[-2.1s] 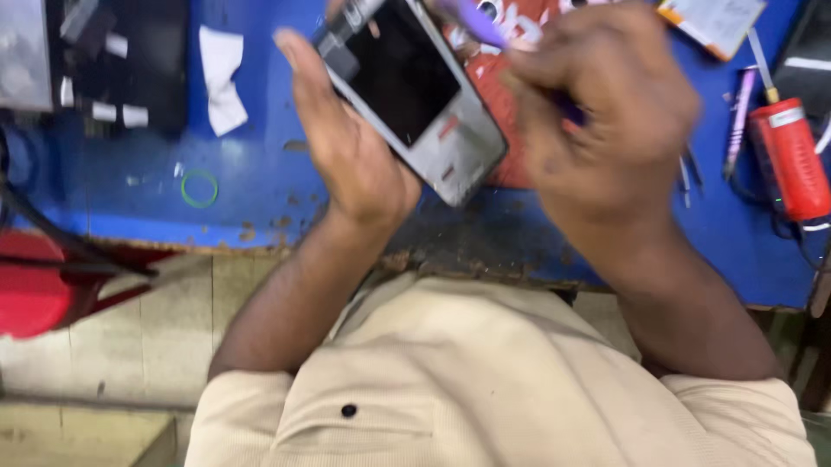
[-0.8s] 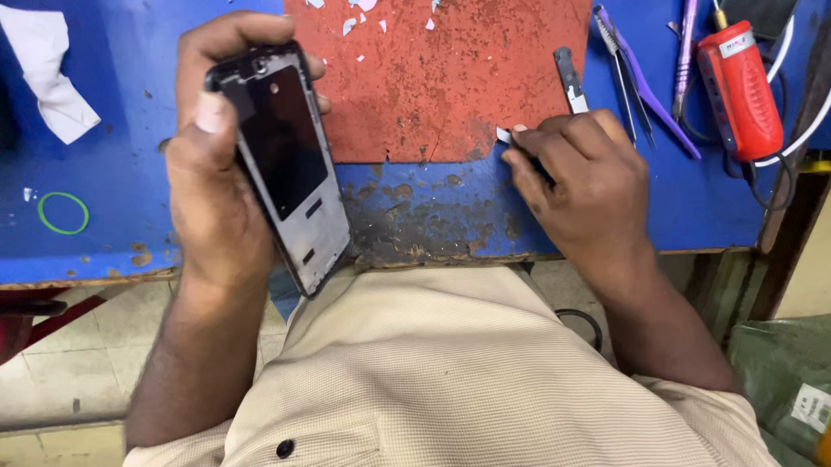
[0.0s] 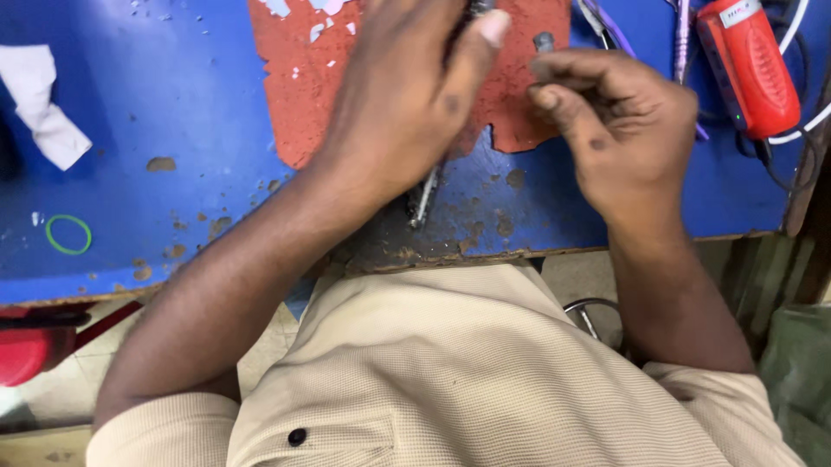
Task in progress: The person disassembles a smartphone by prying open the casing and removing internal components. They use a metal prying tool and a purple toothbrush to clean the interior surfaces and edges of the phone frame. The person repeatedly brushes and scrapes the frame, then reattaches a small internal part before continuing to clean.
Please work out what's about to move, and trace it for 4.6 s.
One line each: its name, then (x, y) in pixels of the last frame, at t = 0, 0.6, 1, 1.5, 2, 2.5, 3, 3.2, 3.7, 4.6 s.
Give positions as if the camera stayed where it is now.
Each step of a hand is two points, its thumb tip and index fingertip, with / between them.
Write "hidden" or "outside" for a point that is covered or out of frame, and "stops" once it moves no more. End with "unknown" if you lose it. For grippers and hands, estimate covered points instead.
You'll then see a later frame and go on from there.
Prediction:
smartphone frame: (435, 162) (440, 156) (443, 163) (446, 173) (444, 187) (445, 189) (448, 183) stops
thin metal blade: (499, 96) (491, 75) (503, 109) (508, 69) hidden hidden hidden hidden hidden hidden
left hand: (501, 7)/(473, 10) (469, 19)/(465, 35) unknown
right hand: (545, 82)/(547, 57) (509, 82)/(506, 68) (512, 110)/(516, 96) (534, 78)/(521, 60) (537, 32)/(524, 42) (543, 38)/(530, 37) (536, 50)/(528, 43) (536, 41)/(522, 29) (532, 24)/(520, 22) (529, 64)/(518, 45)

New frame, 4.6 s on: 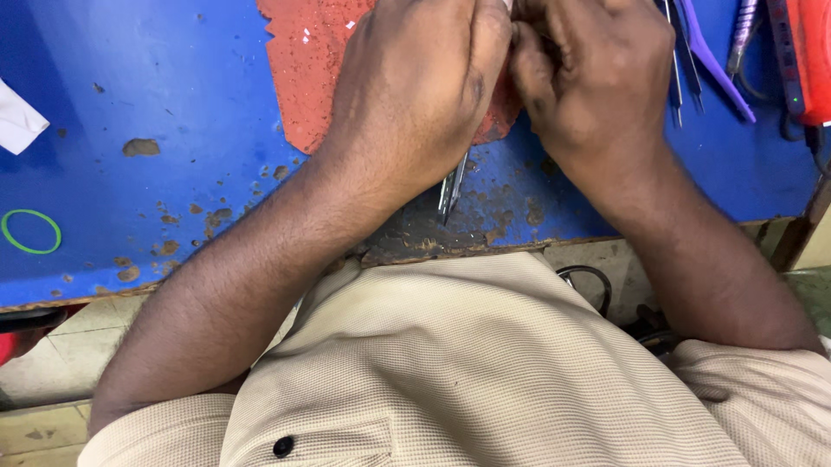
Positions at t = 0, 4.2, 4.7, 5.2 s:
smartphone frame: (453, 185) (472, 173) (471, 171) (469, 165)
left hand: (500, 2)/(488, 10) (523, 25)/(498, 47) (525, 23)/(494, 48) (513, 30)/(487, 58)
right hand: (542, 48)/(533, 26) (500, 143)/(509, 126) (497, 151)/(503, 137) (494, 156)/(500, 144)

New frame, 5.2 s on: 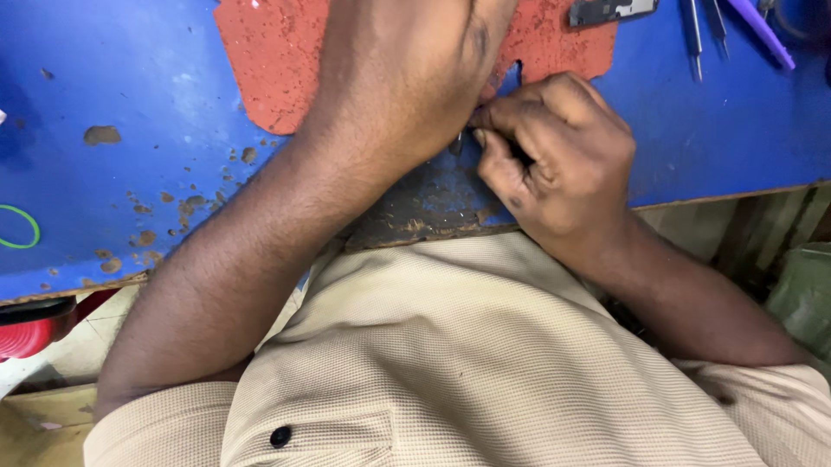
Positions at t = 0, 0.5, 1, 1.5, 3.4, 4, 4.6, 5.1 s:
smartphone frame: (457, 143) (458, 141) (460, 137) (461, 123) (459, 73) outside (502, 2) (453, 18)
thin metal blade: hidden hidden hidden hidden (500, 48) hidden hidden (541, 14)
left hand: outside/(470, 22) outside/(473, 23) outside/(473, 16) outside outside outside/(470, 10) (494, 18)/outside outside
right hand: (485, 131)/(490, 117) (485, 137)/(489, 123) (492, 138)/(488, 131) (527, 50)/(533, 34) (532, 47)/(518, 44) (523, 67)/(522, 60) (508, 77)/(509, 65) (554, 13)/outside

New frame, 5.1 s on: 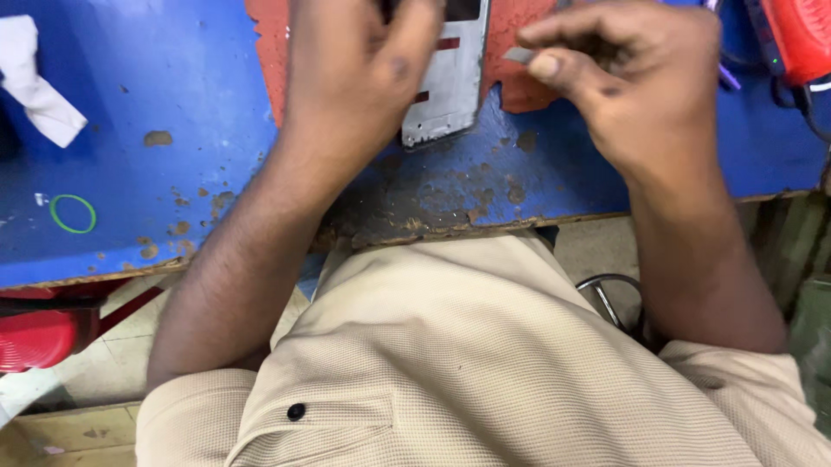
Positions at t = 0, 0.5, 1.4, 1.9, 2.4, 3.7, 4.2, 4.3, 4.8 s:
smartphone frame: (448, 58) (381, 89) (397, 116) (416, 115) (418, 122) stops
thin metal blade: (522, 56) (578, 40) (474, 172) (448, 99) (446, 105) (452, 99) (451, 102) (448, 101) (458, 96)
left hand: outside/(416, 24) (368, 141)/(338, 92) (437, 206)/(428, 169) (453, 179)/(421, 106) (454, 176)/(437, 98) (454, 185)/(442, 99) (456, 179)/(443, 101) (457, 176)/(444, 101) (454, 183)/(448, 97)
right hand: (533, 55)/(530, 40) (579, 52)/(596, 40) (470, 189)/(498, 156) (490, 116)/(462, 94) (473, 135)/(456, 108) (483, 132)/(466, 104) (489, 139)/(462, 107) (480, 134)/(457, 105) (488, 134)/(466, 103)

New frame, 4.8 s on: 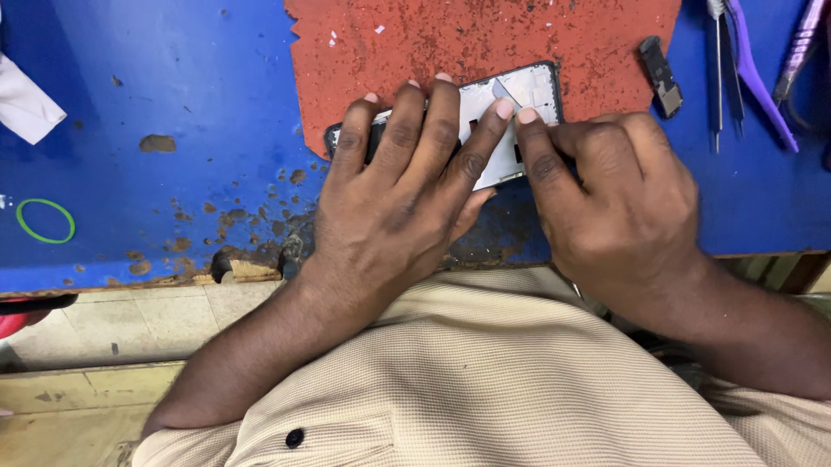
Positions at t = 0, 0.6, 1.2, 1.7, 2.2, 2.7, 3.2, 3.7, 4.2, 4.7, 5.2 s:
smartphone frame: (461, 130) (456, 128) (456, 128) (456, 129) (456, 128) (465, 132) (483, 125) (484, 130) (488, 122) (483, 130) (495, 112)
thin metal blade: (513, 102) (495, 105) (500, 105) (505, 99) (513, 97) (520, 104) (526, 114) (529, 116) (521, 119) (521, 121) (507, 97)
right hand: (540, 151)/(522, 113) (527, 152)/(510, 113) (528, 160)/(512, 118) (531, 136)/(524, 113) (549, 133)/(536, 108) (544, 132)/(539, 99) (557, 146)/(526, 114) (549, 141)/(538, 122) (544, 148)/(525, 137) (538, 141)/(534, 118) (537, 140)/(543, 124)

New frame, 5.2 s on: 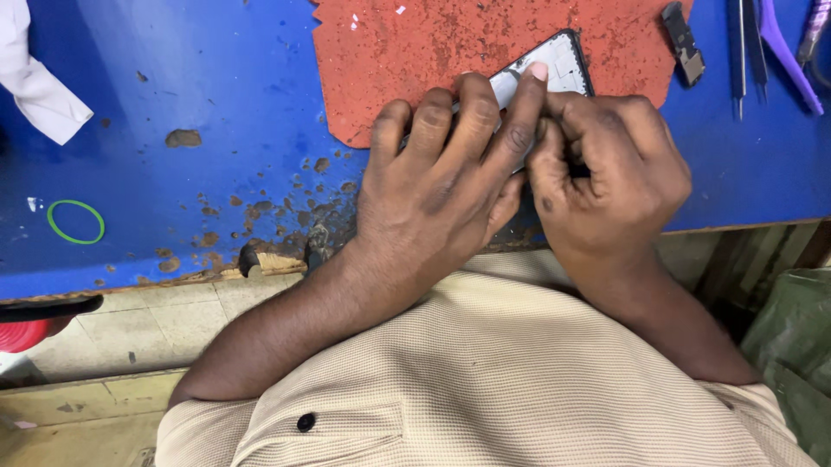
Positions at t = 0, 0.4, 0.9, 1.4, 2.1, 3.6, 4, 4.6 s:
smartphone frame: (506, 93) (505, 89) (521, 81) (474, 135) (368, 164) (302, 15) (283, 29) (252, 52)
purple toothbrush: (779, 45) (779, 45) (779, 45) (779, 45) (779, 45) (451, 79) (436, 169) outside
thin metal blade: (517, 78) (523, 78) (531, 79) (539, 79) (589, 83) hidden (607, 98) (607, 98)
left hand: (507, 162)/(521, 76) (503, 159)/(506, 81) (501, 165)/(490, 92) (460, 218)/(446, 107) (416, 252)/(221, 73) outside unknown
right hand: (549, 119)/(556, 103) (530, 126)/(540, 113) (515, 130)/(525, 123) (563, 113)/(563, 84) (632, 95)/(652, 74) (506, 127)/(514, 118) (471, 185)/(441, 157) (647, 56)/(655, 37)

